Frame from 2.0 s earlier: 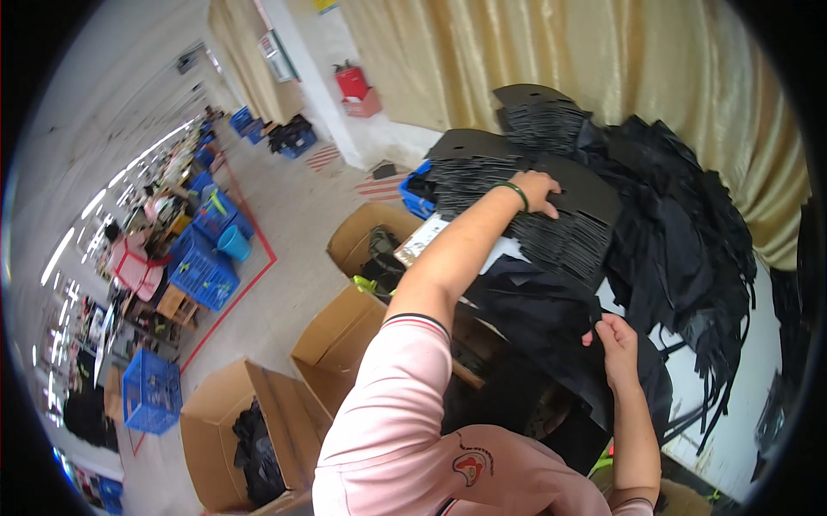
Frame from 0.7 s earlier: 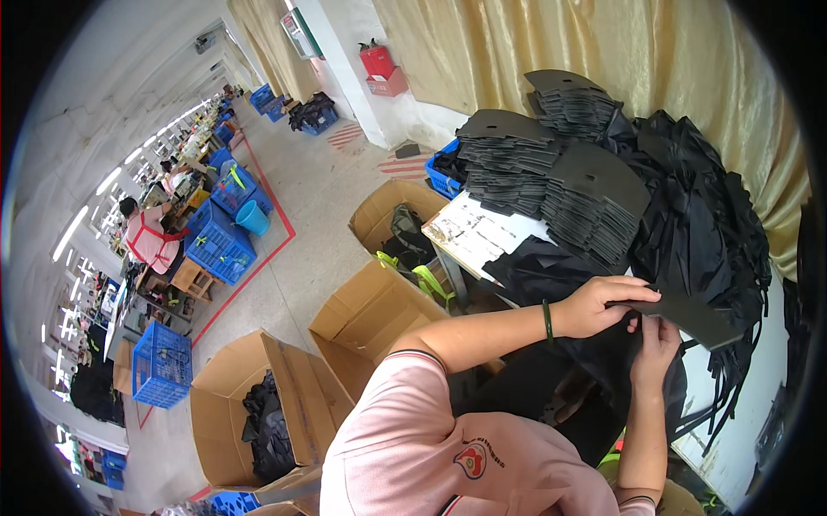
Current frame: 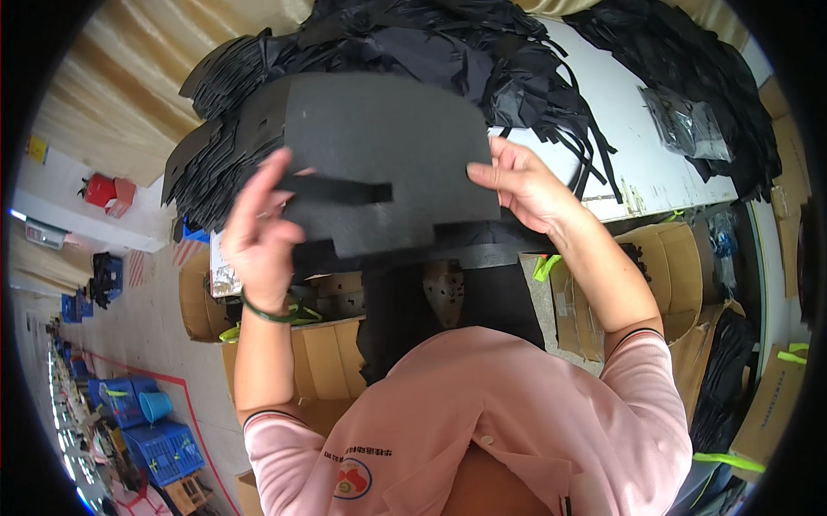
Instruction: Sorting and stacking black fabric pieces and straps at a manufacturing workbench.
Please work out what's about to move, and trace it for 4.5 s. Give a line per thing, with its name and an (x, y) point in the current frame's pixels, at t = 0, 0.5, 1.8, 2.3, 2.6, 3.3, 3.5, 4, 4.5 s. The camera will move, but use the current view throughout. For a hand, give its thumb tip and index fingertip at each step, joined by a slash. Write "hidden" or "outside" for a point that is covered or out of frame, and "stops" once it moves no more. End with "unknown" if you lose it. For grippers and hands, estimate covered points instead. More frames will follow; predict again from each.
dark grey slotted foam panel: (388, 161) (486, 209) (489, 204) (486, 217) stops
black fabric piece with strap: (388, 255) (367, 224) (374, 217) stops
black fabric piece with strap: (407, 62) (407, 62) (407, 62) (407, 62) (413, 69) (395, 175) (369, 194) (274, 246) (298, 239)
left hand: (292, 213)/(269, 164) (236, 243)/(233, 238) (488, 320)/(498, 292) (481, 293)/(500, 241) (381, 176)/(380, 151) (324, 173)/(319, 146) (275, 185)/(266, 156) (234, 201)/(223, 170) (199, 229)/(191, 206)
right hand: (476, 167)/(465, 153) (530, 219)/(535, 206) (535, 223)/(542, 211) (446, 106)/(448, 95) (411, 130)/(408, 123) (439, 85)/(465, 65) (446, 81)/(462, 53) (374, 212)/(338, 162) (485, 132)/(459, 128)

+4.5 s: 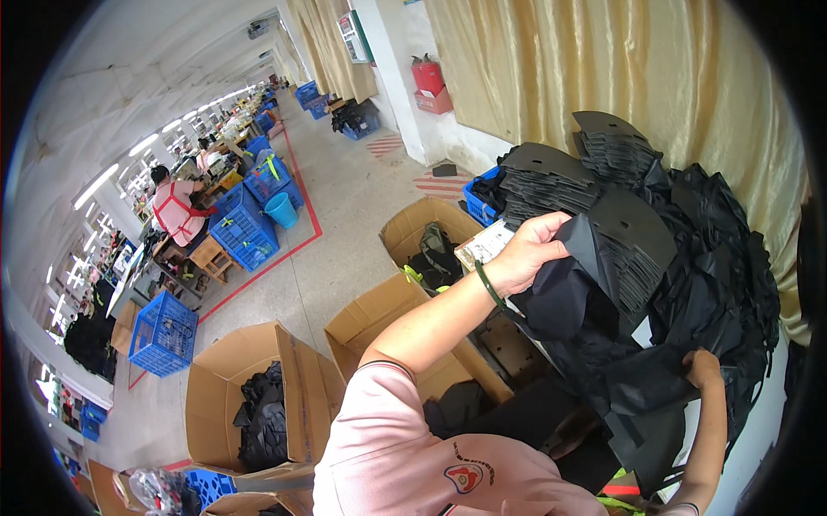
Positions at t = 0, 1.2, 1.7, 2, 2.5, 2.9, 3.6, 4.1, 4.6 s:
black fabric piece with strap: (588, 322) (573, 292) (602, 305) (598, 272) (662, 273) (583, 205) (678, 347) (626, 388) (618, 382)
left hand: (575, 249)/(585, 230) (566, 247)/(576, 224) (597, 237)/(616, 231) (565, 213)/(577, 205) (631, 316)/(626, 276) (638, 284)/(620, 260) (534, 267)/(551, 262) (535, 325)/(542, 321) (539, 273)/(543, 270)
right hand: (693, 381)/(686, 360) (741, 324)/(741, 319) (591, 364)/(631, 311) (666, 328)/(664, 320) (705, 208)/(697, 191) (611, 110)/(616, 97) (726, 404)/(733, 383) (652, 452)/(675, 426) (599, 476)/(614, 436)

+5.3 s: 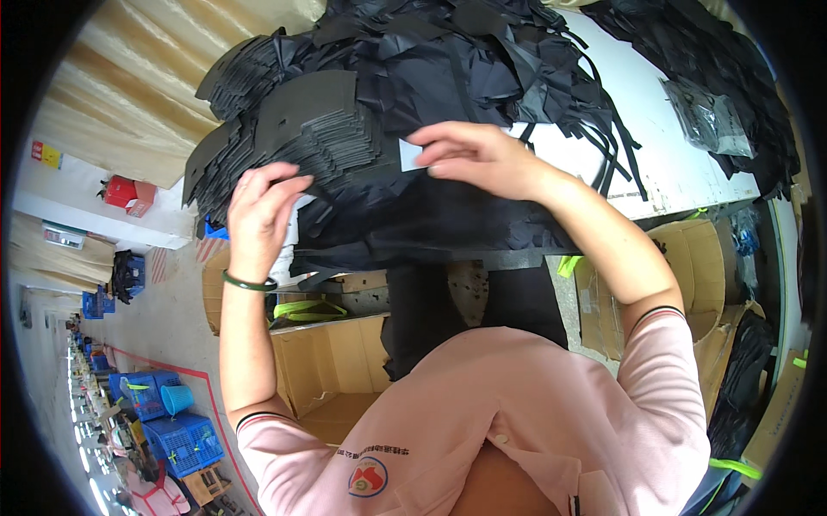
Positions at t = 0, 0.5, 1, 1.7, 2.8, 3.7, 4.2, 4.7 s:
black fabric piece with strap: (426, 226) (409, 231) (397, 225) (401, 221) (378, 232) (387, 223) stops
dark grey slotted foam panel: (305, 101) (305, 101) (300, 104) (316, 78) (488, 210) (509, 207) stops
left hand: (298, 196)/(303, 181) (222, 178)/(216, 200) (287, 144)/(271, 125) (297, 146)/(276, 117) (214, 198)/(195, 176) (483, 236)/(493, 231) (501, 248)/(510, 244) (499, 280)/(516, 230)
right hand: (439, 176)/(414, 149) (367, 208)/(351, 181) (327, 142)/(317, 146) (322, 150)/(328, 157) (527, 207)/(530, 195) (555, 208)/(552, 192) (554, 211)/(558, 191) (566, 191)/(570, 192)

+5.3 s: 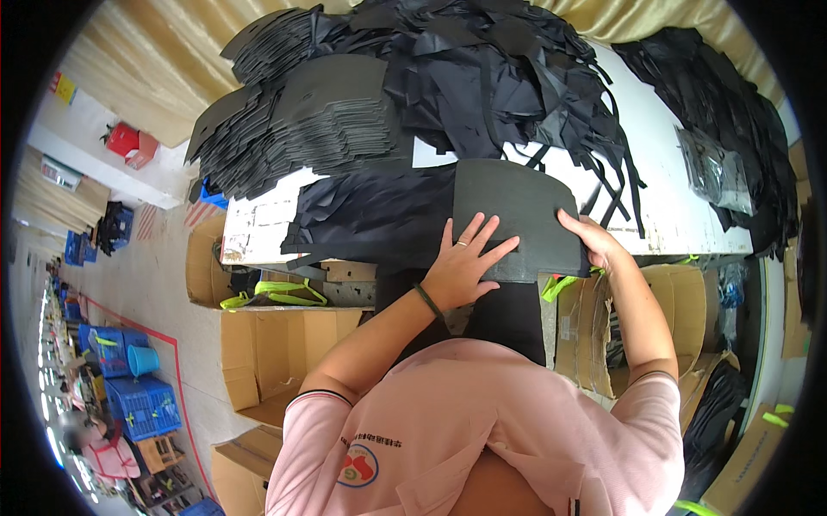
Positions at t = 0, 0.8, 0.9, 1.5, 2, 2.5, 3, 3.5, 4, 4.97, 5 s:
black fabric piece with strap: (388, 217) (403, 269) (384, 279) (293, 391) (278, 390) (314, 366) (321, 362) (328, 360) hidden hidden hidden
dark grey slotted foam panel: (514, 217) (558, 256) (540, 252) (355, 339) (339, 344) (371, 337) (371, 337) (371, 337) hidden hidden hidden
left hand: (495, 287)/(519, 243) (359, 270)/(374, 256) (339, 283)/(351, 269) (307, 386)/(309, 380) (298, 390)/(305, 389) (313, 372)/(324, 374) (358, 359)/(361, 360) (362, 343)/(363, 345) (385, 325)/(384, 327) (402, 388)/(400, 393) (403, 390)/(400, 394)
right hand: (560, 212)/(556, 225) (586, 279)/(593, 259) (565, 279)/(574, 250) (333, 351)/(330, 317) (303, 345)/(296, 317) (337, 339)/(336, 328) (312, 301)/(306, 298) (280, 265)/(256, 263) (310, 254)/(283, 253) (302, 252)/(275, 258) (300, 253)/(276, 258)

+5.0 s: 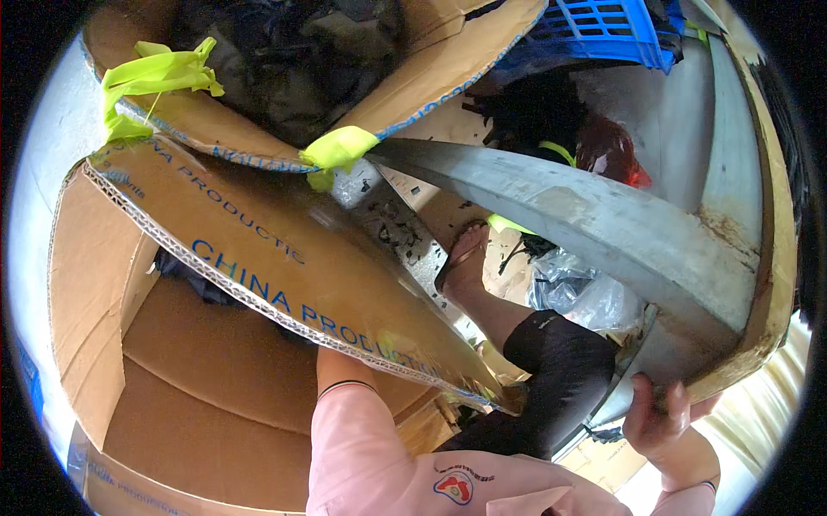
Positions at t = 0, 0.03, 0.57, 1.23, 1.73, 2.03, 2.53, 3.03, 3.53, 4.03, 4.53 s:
black fabric piece with strap: hidden hidden hidden (706, 367) (691, 374) (629, 426) (686, 503) (685, 511) (706, 506) (715, 489) (718, 467)
left hand: (319, 345)/(308, 344) (318, 348)/(308, 346) (316, 300)/(303, 293) (327, 387)/(293, 368) (680, 408)/(675, 396) (671, 393)/(671, 383) (681, 506)/(694, 489) (722, 472)/(737, 464) (726, 449)/(733, 416) (697, 475)/(699, 459) (666, 457)/(679, 446)
right hand: (636, 377)/(650, 388) (635, 376)/(650, 387) (613, 381)/(612, 362) (682, 376)/(703, 363) (663, 393)/(667, 388) (570, 461)/(576, 451) (689, 497)/(717, 472) unknown

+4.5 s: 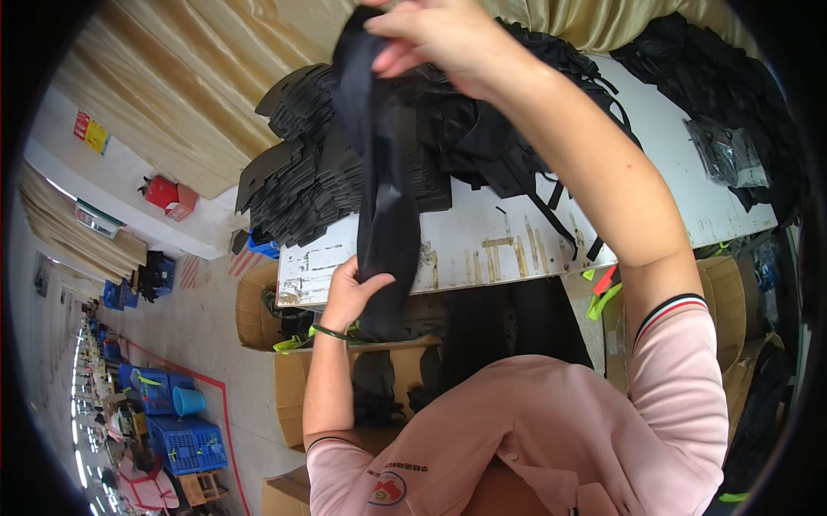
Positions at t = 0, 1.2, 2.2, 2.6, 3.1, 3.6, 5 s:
black fabric piece with strap: (385, 193) (479, 245) (467, 247) (455, 252) (451, 248) (453, 243) (421, 257)
dark grey slotted foam panel: (369, 132) (369, 132) (369, 132) (369, 132) (370, 129) (366, 127) (518, 243)
left hand: (389, 280)/(383, 267) (419, 268)/(419, 248) (379, 285)/(375, 282) (333, 263)/(325, 280) (362, 171)/(346, 152) (332, 164)/(333, 147) (313, 279)/(307, 278)
right hand: (375, 26)/(372, 10) (547, 287)/(540, 266) (534, 309)/(520, 265) (536, 300)/(516, 258) (422, 217)/(413, 207) (433, 210)/(431, 210) (560, 248)/(565, 234)

